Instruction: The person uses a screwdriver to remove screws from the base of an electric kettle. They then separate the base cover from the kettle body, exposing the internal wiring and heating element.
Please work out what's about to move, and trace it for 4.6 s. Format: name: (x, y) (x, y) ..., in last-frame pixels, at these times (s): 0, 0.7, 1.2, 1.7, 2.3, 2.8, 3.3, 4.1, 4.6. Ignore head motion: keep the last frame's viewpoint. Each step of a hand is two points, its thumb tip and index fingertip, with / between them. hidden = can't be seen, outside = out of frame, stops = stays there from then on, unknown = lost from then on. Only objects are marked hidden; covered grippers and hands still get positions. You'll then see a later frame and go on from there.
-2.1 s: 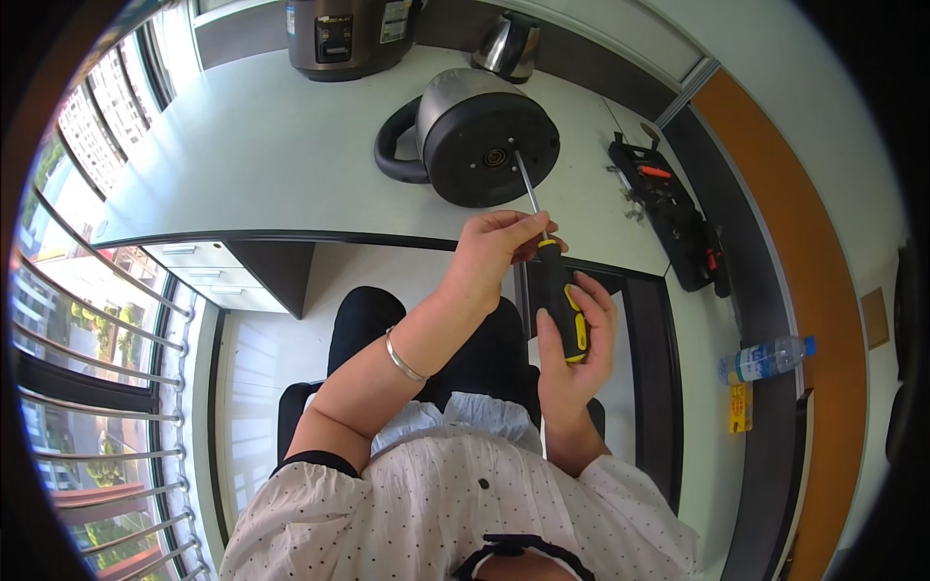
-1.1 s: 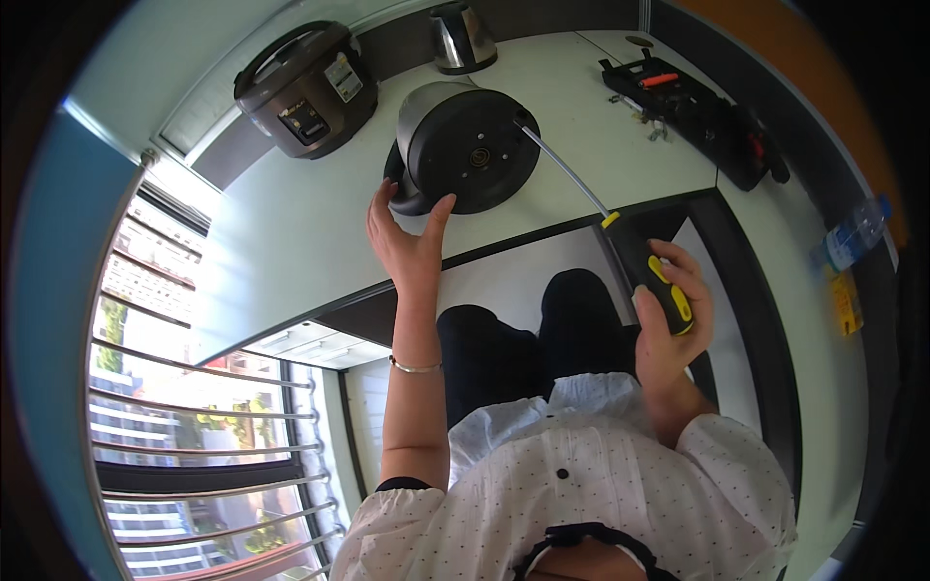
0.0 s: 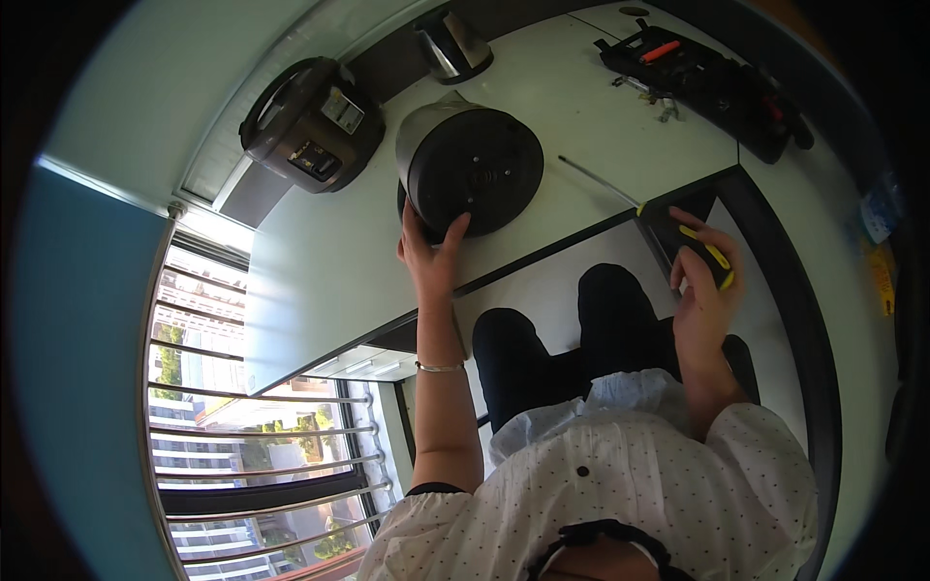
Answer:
black and yellow screwdriver: (654, 218) (587, 247) (580, 242) (581, 241) stops
right hand: (685, 251)/(697, 235) (605, 302)/(625, 284) (599, 295)/(618, 276) (599, 294)/(618, 274) (601, 294)/(621, 274) (600, 292)/(619, 274) (605, 294)/(618, 278) (601, 292)/(619, 271) (603, 292)/(635, 258)

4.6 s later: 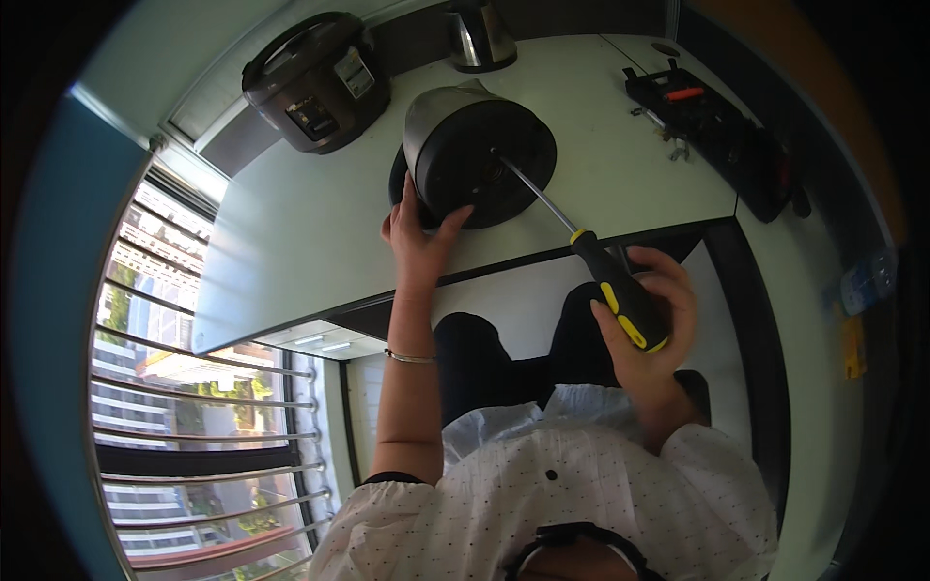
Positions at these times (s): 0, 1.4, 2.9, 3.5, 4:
right hand: (597, 308)/(639, 283) (632, 295)/(663, 275) (602, 320)/(627, 303) (606, 308)/(634, 277) (611, 307)/(631, 276)

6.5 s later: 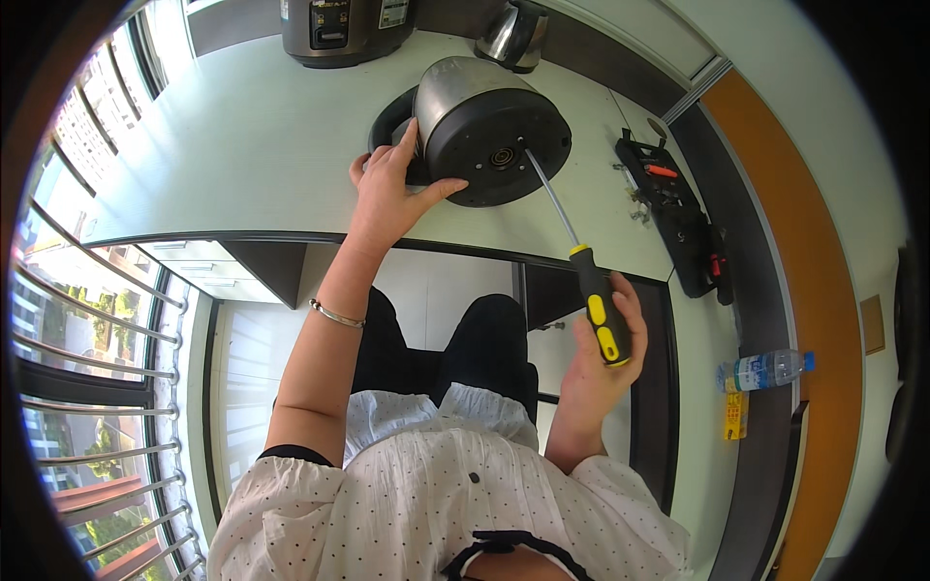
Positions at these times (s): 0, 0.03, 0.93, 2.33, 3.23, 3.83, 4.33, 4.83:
black and yellow screwdriver: (586, 267) (584, 267) (589, 265) (578, 272) (609, 289) (641, 292) (649, 293) (652, 294)
small metal screw: hidden hidden hidden (527, 156) (576, 164) (608, 212) hidden hidden
left hand: (464, 190)/(412, 124) (464, 190)/(412, 125) (463, 190)/(413, 126) (458, 188)/(416, 124) (442, 186)/(396, 120) (552, 228)/(566, 197) (553, 198)/(552, 193) (554, 188)/(562, 173)
right hand: (573, 322)/(615, 296) (570, 322)/(614, 296) (596, 324)/(626, 298) (568, 326)/(591, 319) (592, 341)/(624, 334) (647, 322)/(663, 312) stops

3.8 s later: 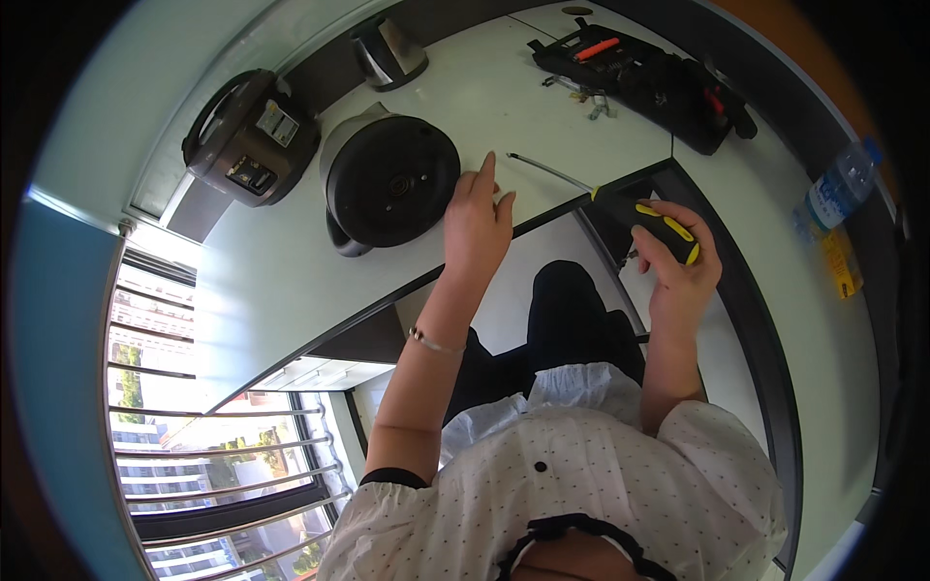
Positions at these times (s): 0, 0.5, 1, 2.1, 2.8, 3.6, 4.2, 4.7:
black and yellow screwdriver: (610, 202) (621, 197) (629, 194) (573, 190) (580, 173) (589, 161) (629, 143) (673, 150)
small metal screw: (511, 155) hidden hidden hidden hidden hidden (508, 135) hidden
left hand: (508, 194)/(497, 160) (506, 161)/(504, 157) (505, 149)/(503, 131) (388, 242)/(330, 233) (399, 235)/(342, 219) (398, 235)/(335, 221) (530, 152)/(509, 128) (522, 139)/(522, 139)
right hand: (636, 231)/(655, 205) (638, 229)/(657, 208) (645, 225)/(665, 207) (589, 217)/(605, 193) (592, 194)/(609, 178) (604, 180)/(622, 164) (671, 142)/(681, 129) (709, 155)/(720, 146)

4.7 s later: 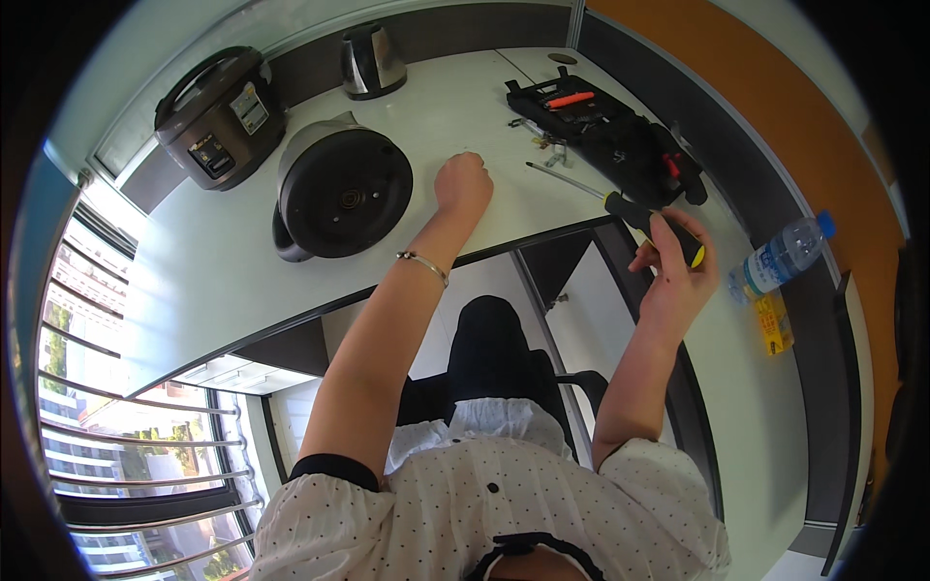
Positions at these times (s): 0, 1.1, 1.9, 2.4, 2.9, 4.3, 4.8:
black and yellow screwdriver: (622, 208) (541, 217) (460, 264) (460, 264) hidden (460, 263) (466, 257)
left hand: (479, 174)/(478, 173) (338, 244)/(263, 221) (346, 241)/(285, 213) stops
right hand: (657, 217)/(669, 209) (581, 245)/(597, 224) (481, 307)/(502, 284) (483, 308)/(503, 282) unknown

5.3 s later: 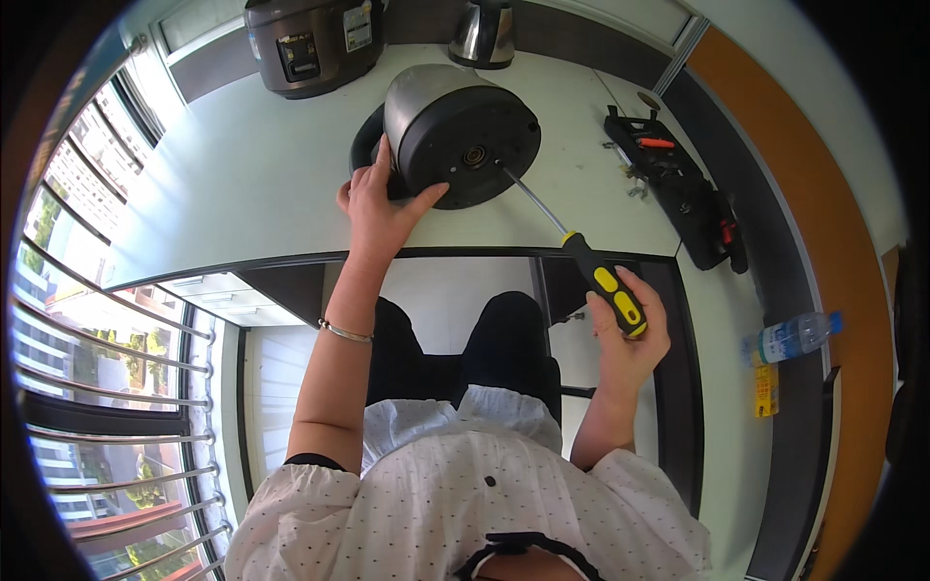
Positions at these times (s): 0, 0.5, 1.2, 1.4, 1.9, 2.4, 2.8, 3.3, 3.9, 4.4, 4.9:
left hand: (444, 194)/(385, 142) (445, 194)/(385, 141) (446, 193)/(385, 140) (446, 193)/(388, 139) (446, 192)/(386, 139) (446, 192)/(386, 140) (445, 192)/(385, 141) (444, 191)/(387, 142) (439, 187)/(388, 143) (479, 208)/(463, 177) (470, 215)/(461, 187)
right hand: (589, 298)/(622, 269) (587, 298)/(618, 274) (595, 293)/(636, 276) (620, 287)/(644, 271) (589, 302)/(634, 273) (599, 297)/(631, 273) (594, 298)/(625, 279) (591, 297)/(624, 281) (587, 306)/(612, 290) (582, 303)/(606, 290) (582, 316)/(587, 309)

